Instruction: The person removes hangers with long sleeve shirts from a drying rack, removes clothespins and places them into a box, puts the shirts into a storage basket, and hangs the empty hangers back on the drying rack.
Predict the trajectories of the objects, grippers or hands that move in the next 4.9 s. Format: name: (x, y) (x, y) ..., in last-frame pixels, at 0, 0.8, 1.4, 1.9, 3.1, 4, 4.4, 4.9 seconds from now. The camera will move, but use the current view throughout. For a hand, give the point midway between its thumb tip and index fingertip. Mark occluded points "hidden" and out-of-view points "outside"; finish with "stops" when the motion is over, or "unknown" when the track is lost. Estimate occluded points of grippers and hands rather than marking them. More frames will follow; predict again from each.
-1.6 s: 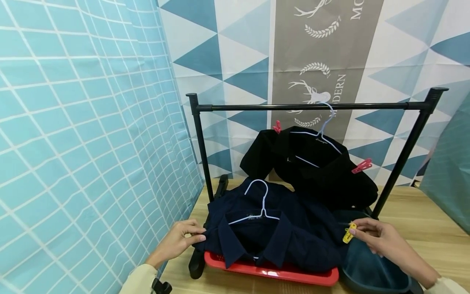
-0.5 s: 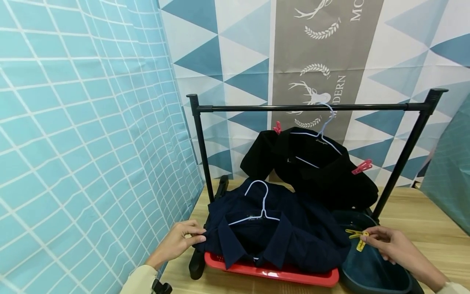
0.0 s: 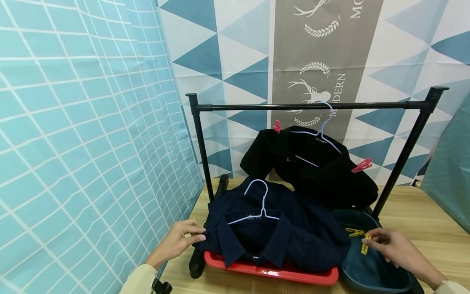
yellow clothespin: (366, 244) (370, 253) (369, 252) (364, 257) hidden hidden hidden hidden
left hand: (201, 237) (202, 237) (202, 237) (202, 236) (202, 236) (215, 224) (229, 220) (238, 217)
right hand: (364, 241) (363, 252) (362, 257) (363, 260) (325, 254) (326, 243) (321, 243) (319, 243)

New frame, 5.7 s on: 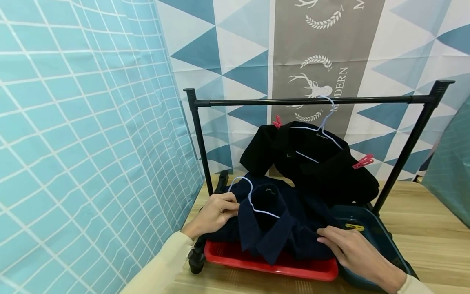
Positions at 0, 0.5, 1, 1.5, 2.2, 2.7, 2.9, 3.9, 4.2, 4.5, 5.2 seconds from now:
light blue wire hanger: (254, 211) (246, 209) (241, 208) stops
left hand: (238, 214) (227, 212) (224, 210) (224, 211) (225, 210) stops
right hand: (317, 242) (330, 241) (323, 232) (319, 231) (315, 230) (307, 236) (303, 236) (316, 229) (316, 221) (314, 223) (315, 234)

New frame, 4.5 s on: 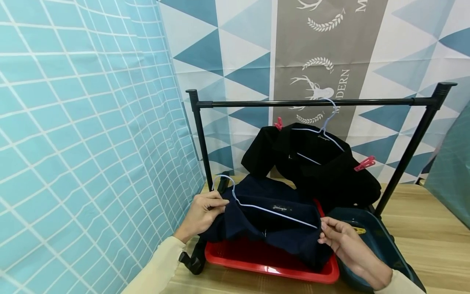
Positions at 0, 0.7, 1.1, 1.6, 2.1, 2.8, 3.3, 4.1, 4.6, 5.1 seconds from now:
light blue wire hanger: (242, 207) (243, 208) (240, 206) (239, 203) (244, 205) (245, 207) (248, 209) (252, 211) (259, 212) (274, 212)
left hand: (224, 207) (226, 208) (223, 208) (221, 204) (227, 204) (228, 207) (230, 208) (235, 212) (235, 216) (232, 218)
right hand: (315, 225) (317, 236) (322, 229) (315, 228) (292, 235) (296, 237) (302, 226) (301, 227) (312, 226) (330, 222)

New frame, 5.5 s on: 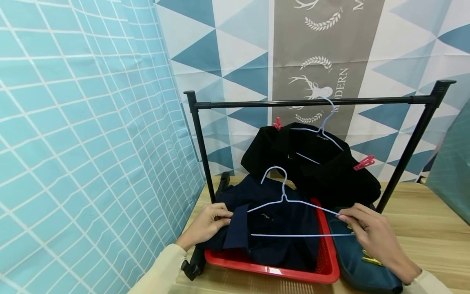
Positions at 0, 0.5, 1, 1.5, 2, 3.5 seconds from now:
light blue wire hanger: (284, 211) (292, 211) (301, 209) (305, 204) (306, 203) (338, 190)
left hand: (229, 221) (228, 224) (222, 227) (213, 231) (209, 233) (210, 236)
right hand: (339, 221) (349, 219) (359, 219) (363, 219) (365, 219) (400, 212)

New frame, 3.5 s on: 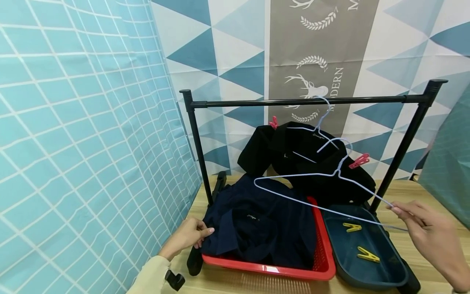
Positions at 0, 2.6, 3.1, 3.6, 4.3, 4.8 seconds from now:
light blue wire hanger: (334, 189) hidden hidden (386, 144) (383, 145) (381, 146)

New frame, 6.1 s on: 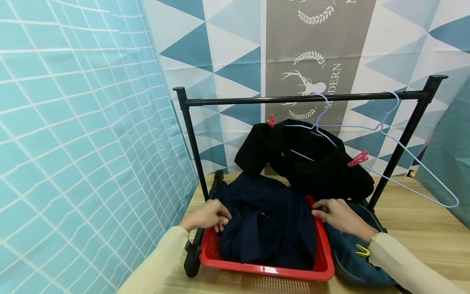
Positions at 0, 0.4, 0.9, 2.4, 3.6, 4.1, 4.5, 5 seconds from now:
left hand: (222, 223) (215, 197) (218, 197) (238, 213) (225, 195) (219, 194) (222, 190) (228, 188)
right hand: (310, 211) (302, 198) (298, 196) (286, 198) (276, 194) unknown

